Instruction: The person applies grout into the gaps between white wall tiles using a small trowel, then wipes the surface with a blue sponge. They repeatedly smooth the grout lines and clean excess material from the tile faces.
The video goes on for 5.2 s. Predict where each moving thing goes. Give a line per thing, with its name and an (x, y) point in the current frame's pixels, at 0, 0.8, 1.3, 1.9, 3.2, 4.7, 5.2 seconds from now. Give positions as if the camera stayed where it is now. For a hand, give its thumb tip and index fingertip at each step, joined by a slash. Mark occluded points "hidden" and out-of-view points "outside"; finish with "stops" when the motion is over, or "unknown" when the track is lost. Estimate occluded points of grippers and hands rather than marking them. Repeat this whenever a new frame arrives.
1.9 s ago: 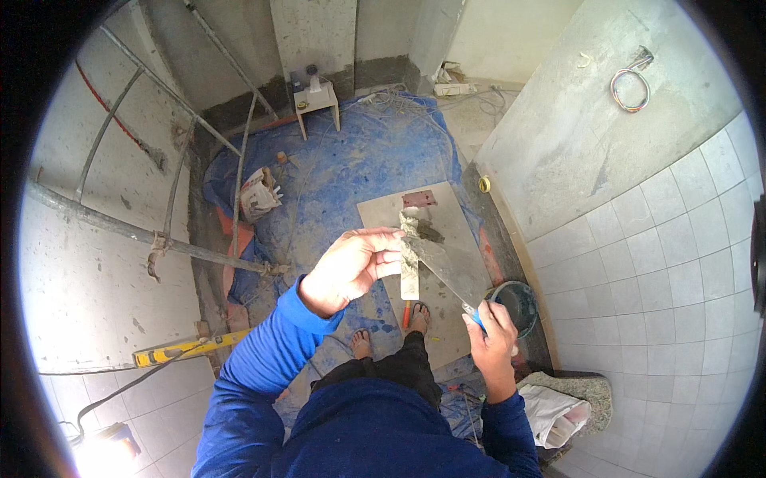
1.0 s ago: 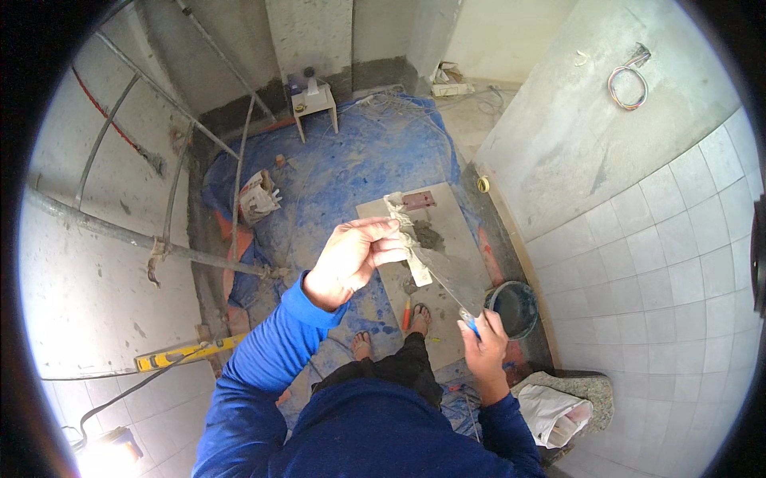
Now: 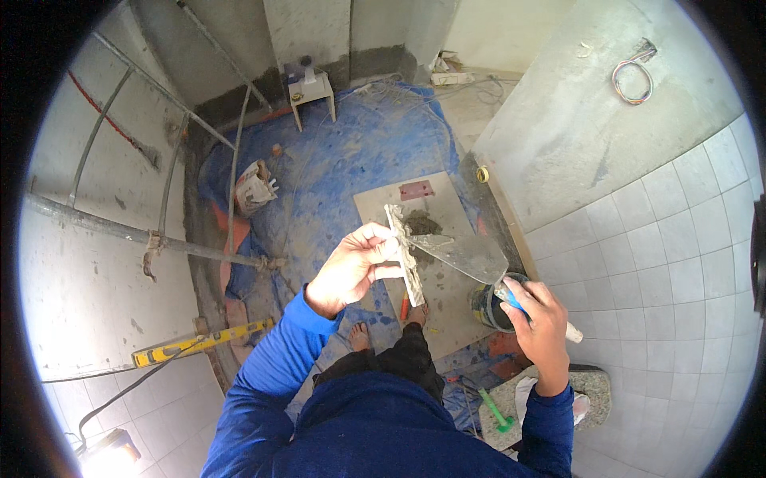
narrow cut tile strip: (405, 255) (412, 237) (424, 234) (429, 260) (411, 244) (516, 180) (546, 200)
blue-handled trowel: (479, 265) (488, 283) (484, 289) (495, 251) (478, 288) (580, 228) (610, 224)
left hand: (391, 242)/(394, 237) (396, 225)/(402, 221) (401, 226)/(417, 217) (415, 245)/(430, 237) (398, 231)/(401, 227) (513, 175)/(511, 158) (543, 189)/(550, 192)
right hand: (506, 305)/(509, 282) (510, 322)/(514, 299) (487, 330)/(499, 312) (483, 308)/(493, 286) (493, 332)/(500, 310) (543, 272)/(550, 260) (579, 264)/(573, 279)

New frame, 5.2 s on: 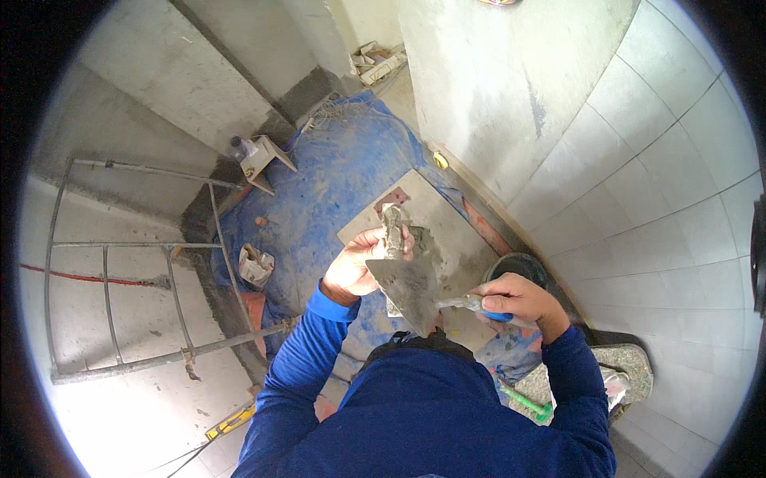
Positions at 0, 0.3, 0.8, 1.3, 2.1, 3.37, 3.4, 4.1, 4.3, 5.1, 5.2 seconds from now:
narrow cut tile strip: (394, 251) (403, 256) (346, 311) (408, 362) outside hidden hidden hidden hidden hidden hidden
blue-handled trowel: (429, 299) (499, 323) (516, 318) (514, 365) hidden hidden hidden hidden hidden hidden hidden
left hand: (378, 245)/(403, 232) (385, 245)/(406, 229) (336, 302)/(348, 287) (404, 354)/(420, 349) outside unknown
right hand: (478, 304)/(484, 318) (516, 319)/(518, 332) (503, 325)/(502, 323) (459, 426)/(453, 425) outside unknown

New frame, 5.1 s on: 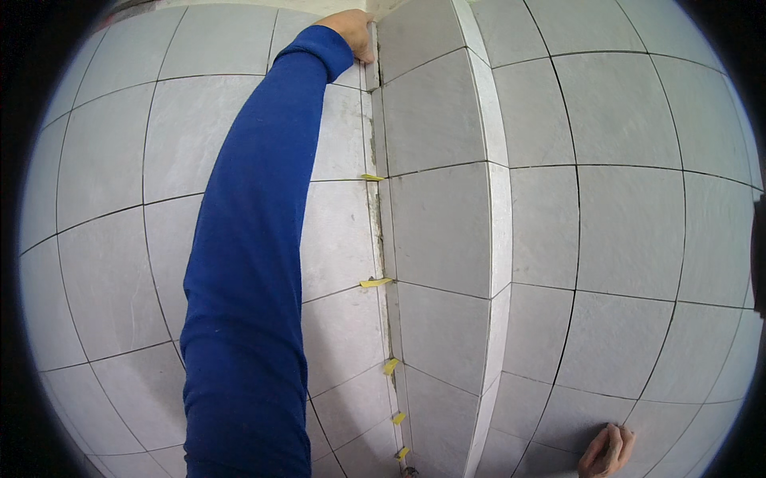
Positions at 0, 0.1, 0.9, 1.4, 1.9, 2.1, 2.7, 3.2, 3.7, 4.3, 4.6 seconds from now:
narrow cut tile strip: (372, 57) (372, 58) (356, 51) (424, 93) (357, 42) (369, 48) (394, 50) (398, 53) stops
left hand: (364, 55)/(368, 24) (361, 53)/(369, 14) (351, 15)/outside (365, 119)/(360, 116) (414, 393)/(418, 381) (419, 471)/(423, 464) (401, 469)/(412, 464) (407, 473)/(415, 466) outside/(421, 473) (412, 476)/(424, 470) outside
right hand: (600, 435)/(612, 425) (600, 434)/(610, 426) (608, 430)/(611, 425) (425, 110)/(464, 106) (348, 18)/outside (362, 16)/outside (378, 35)/(382, 11) (394, 44)/(396, 25) (393, 49)/(390, 24) (400, 48)/(396, 23) (399, 50)/(398, 26)

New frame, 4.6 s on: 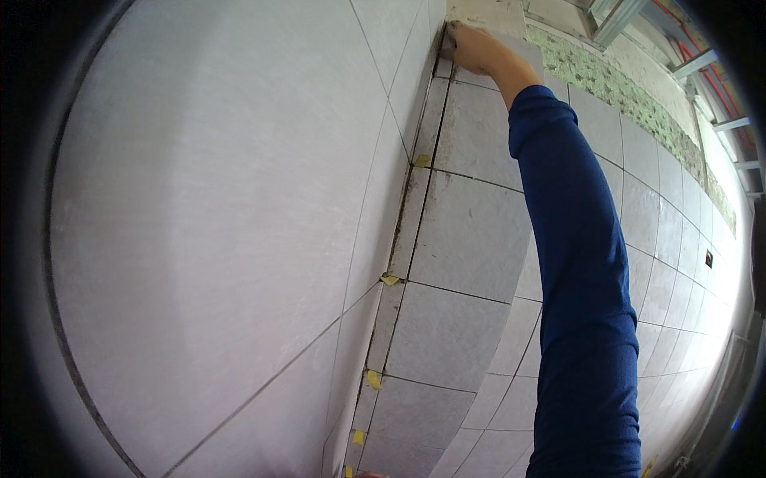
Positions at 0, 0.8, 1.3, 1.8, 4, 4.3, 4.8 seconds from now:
narrow cut tile strip: (445, 55) (445, 56) (448, 50) (448, 50) (427, 38) stops
left hand: outside outside outside (470, 98)/(471, 87) (409, 51)/(461, 4) (406, 49)/outside (407, 49)/outside
right hand: (442, 53)/(450, 33) (443, 56)/(447, 31) (511, 95)/(516, 65) (541, 371)/(546, 361) (546, 388)/(545, 373) (548, 392)/(545, 376) (549, 395)/(546, 377)

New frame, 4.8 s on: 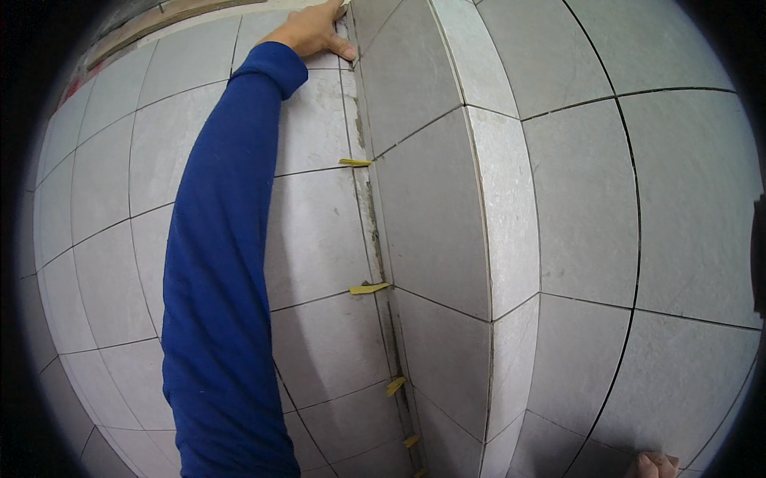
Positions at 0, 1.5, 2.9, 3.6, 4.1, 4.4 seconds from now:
left hand: (349, 58)/outside (333, 73)/(328, 28) (334, 44)/outside stops
right hand: outside/(647, 453) (639, 461)/(654, 441) outside outside outside outside

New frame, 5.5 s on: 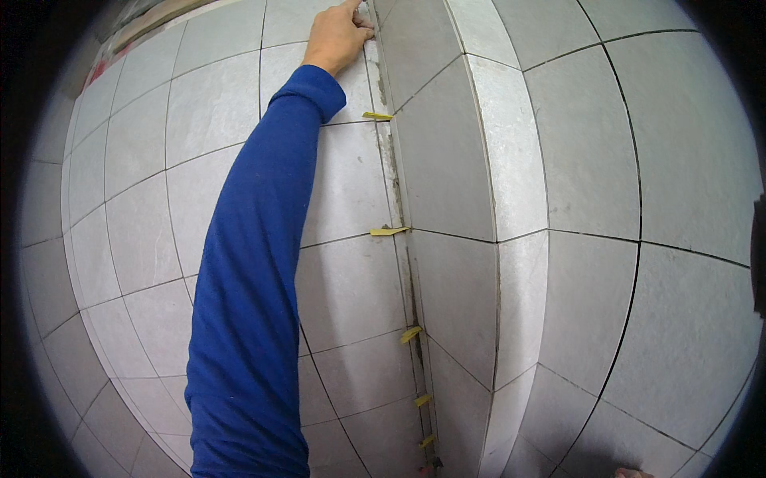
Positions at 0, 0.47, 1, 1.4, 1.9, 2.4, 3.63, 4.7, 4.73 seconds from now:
left hand: (368, 28)/outside (366, 22)/outside (341, 9)/outside (355, 6)/outside (366, 35)/(351, 10) (351, 81)/(334, 55) (386, 201)/(366, 177) (390, 210)/(380, 178) (392, 211)/(381, 177)
right hand: outside/(623, 473) outside/(618, 474) outside/(616, 476) outside outside outside outside stops

